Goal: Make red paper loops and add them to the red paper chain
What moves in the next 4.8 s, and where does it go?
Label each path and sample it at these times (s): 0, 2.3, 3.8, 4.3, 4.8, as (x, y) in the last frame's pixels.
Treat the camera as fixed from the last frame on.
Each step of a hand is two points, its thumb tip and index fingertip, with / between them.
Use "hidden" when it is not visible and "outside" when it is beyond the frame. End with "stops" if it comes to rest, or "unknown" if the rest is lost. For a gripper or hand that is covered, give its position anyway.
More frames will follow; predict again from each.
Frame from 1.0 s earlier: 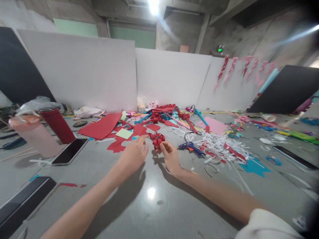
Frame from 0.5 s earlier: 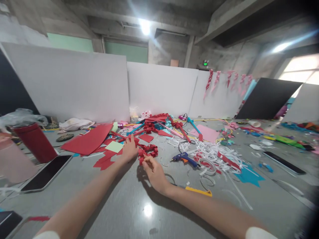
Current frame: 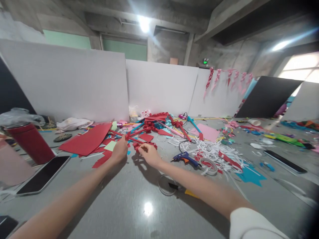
red paper chain: (145, 147) (145, 154) stops
small red paper rectangle: hidden (134, 157) (154, 172) (152, 176) (153, 178)
thin white tape roll: (167, 185) (167, 182) (162, 181) (163, 184) (166, 181)
left hand: (126, 140)/(127, 137) (130, 154)/(130, 158) (148, 181)/(153, 172) (150, 184)/(153, 182) (149, 175)/(150, 170)
right hand: (138, 147)/(139, 150) (159, 154)/(160, 165) (157, 186)/(155, 184) (158, 183)/(154, 180) (158, 179)/(158, 182)

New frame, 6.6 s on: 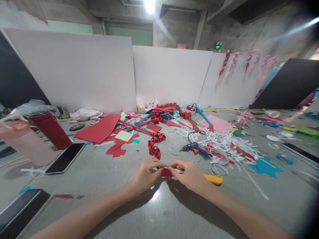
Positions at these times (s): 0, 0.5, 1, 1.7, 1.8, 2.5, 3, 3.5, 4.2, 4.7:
small red paper rectangle: (166, 172) (166, 172) (166, 173) (166, 173) (166, 173) (166, 161) (164, 167) (165, 172) stops
thin white tape roll: (178, 171) (178, 171) (178, 171) (178, 172) (178, 171) (179, 170) (182, 165) (181, 165) (179, 168) (179, 169)
left hand: (165, 168)/(169, 167) (166, 169)/(169, 168) (166, 169)/(170, 168) (167, 170)/(170, 172) (167, 170)/(170, 172) (159, 160)/(161, 162) (159, 160)/(156, 165) (160, 162)/(156, 166) (164, 165)/(165, 162) (162, 165)/(167, 164)
right hand: (171, 169)/(170, 171) (172, 169)/(171, 171) (169, 169)/(170, 172) (168, 169)/(170, 173) (168, 169)/(170, 173) (170, 166)/(166, 159) (173, 163)/(169, 157) (173, 162)/(169, 159) (170, 165)/(166, 161) (169, 167)/(164, 163)

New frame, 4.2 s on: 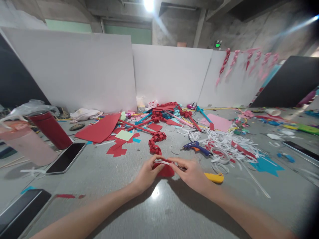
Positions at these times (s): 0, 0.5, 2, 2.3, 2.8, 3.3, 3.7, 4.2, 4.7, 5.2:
small red paper rectangle: (165, 170) (165, 170) (160, 169) (160, 168) (161, 168) (161, 169) (160, 173) (159, 177) (162, 179) (162, 179)
thin white tape roll: (180, 167) (180, 168) (184, 163) (184, 162) (184, 162) (183, 162) (179, 164) (174, 160) stops
yellow utility knife: (212, 177) (212, 177) (212, 177) (212, 177) (212, 177) (212, 177) (212, 177) (212, 177) (199, 178) (184, 188)
left hand: (165, 164)/(166, 161) (163, 164)/(168, 164) (157, 154)/(162, 160) (157, 154)/(164, 157) (157, 154)/(163, 158) (158, 156)/(162, 159) (160, 162)/(162, 164) (155, 168)/(159, 170) (158, 179)/(168, 169) (158, 180)/(167, 169)
right hand: (171, 165)/(166, 161) (170, 166)/(165, 162) (175, 161)/(170, 159) (175, 160)/(171, 158) (176, 159)/(170, 160) (175, 160)/(172, 163) (174, 164)/(168, 161) (175, 166)/(169, 162) (211, 180)/(207, 178) (197, 199)/(188, 180)

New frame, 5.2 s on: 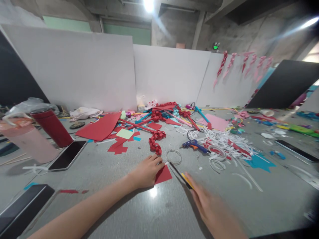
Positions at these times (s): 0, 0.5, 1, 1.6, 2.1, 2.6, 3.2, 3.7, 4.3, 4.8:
yellow utility knife: (184, 179) (175, 178) (173, 179) (173, 179) (172, 178) (172, 177) (172, 178) (172, 179) (186, 176) (185, 172)
left hand: (158, 177)/(167, 166) (158, 177)/(166, 167) (159, 177)/(166, 168) (158, 177)/(165, 168) (158, 177)/(165, 169) (157, 177)/(165, 168) (157, 177)/(163, 171) (157, 177)/(163, 170) (157, 174)/(161, 164) (156, 165)/(158, 165)
right hand: (195, 193)/(187, 176) (185, 196)/(176, 176) (180, 195)/(174, 177) (180, 194)/(173, 175) (180, 194)/(174, 175) (181, 195)/(173, 176) (186, 208)/(172, 179) (188, 204)/(174, 179) (189, 185)/(188, 168) (186, 177)/(185, 171)

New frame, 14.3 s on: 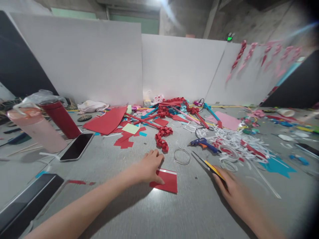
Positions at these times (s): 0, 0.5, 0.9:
small red paper rectangle: (165, 181) (166, 182) (178, 168)
left hand: (164, 185)/(164, 164) (164, 181)/(165, 169) (177, 163)/(175, 162)
right hand: (215, 177)/(211, 167) (212, 178)/(210, 170) (182, 164)/(179, 161)

